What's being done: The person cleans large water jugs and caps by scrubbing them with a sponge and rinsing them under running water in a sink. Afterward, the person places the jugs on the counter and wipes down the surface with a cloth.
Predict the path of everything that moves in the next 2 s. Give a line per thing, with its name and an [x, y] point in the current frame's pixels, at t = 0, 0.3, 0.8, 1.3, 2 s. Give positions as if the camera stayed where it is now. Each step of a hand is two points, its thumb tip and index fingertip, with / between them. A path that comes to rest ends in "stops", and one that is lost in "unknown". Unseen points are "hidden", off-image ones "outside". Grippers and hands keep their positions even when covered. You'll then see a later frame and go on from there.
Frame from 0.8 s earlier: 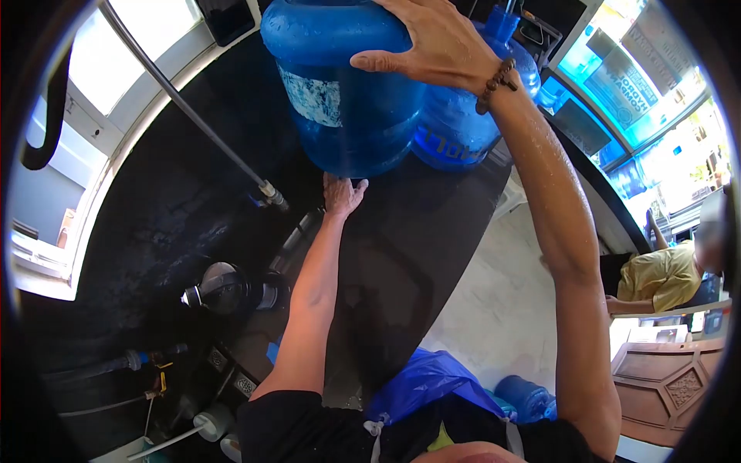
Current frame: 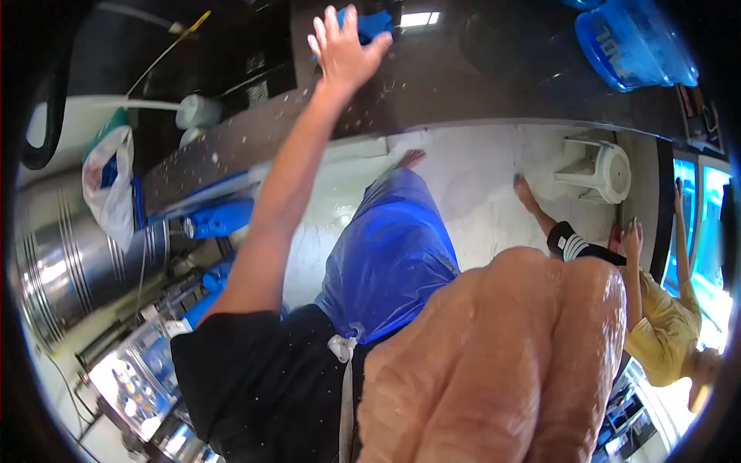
blue cloth: [368, 25] [385, 61] [194, 149] [150, 175] [166, 104]
left hand: [387, 40]/[366, 16] [392, 87]/[387, 72] [202, 166]/[197, 163] [152, 189]/[152, 185] [165, 117]/[173, 111]
right hand: [568, 461]/outside outside [115, 428]/[140, 439] [150, 166]/[168, 158] [132, 133]/[143, 135]

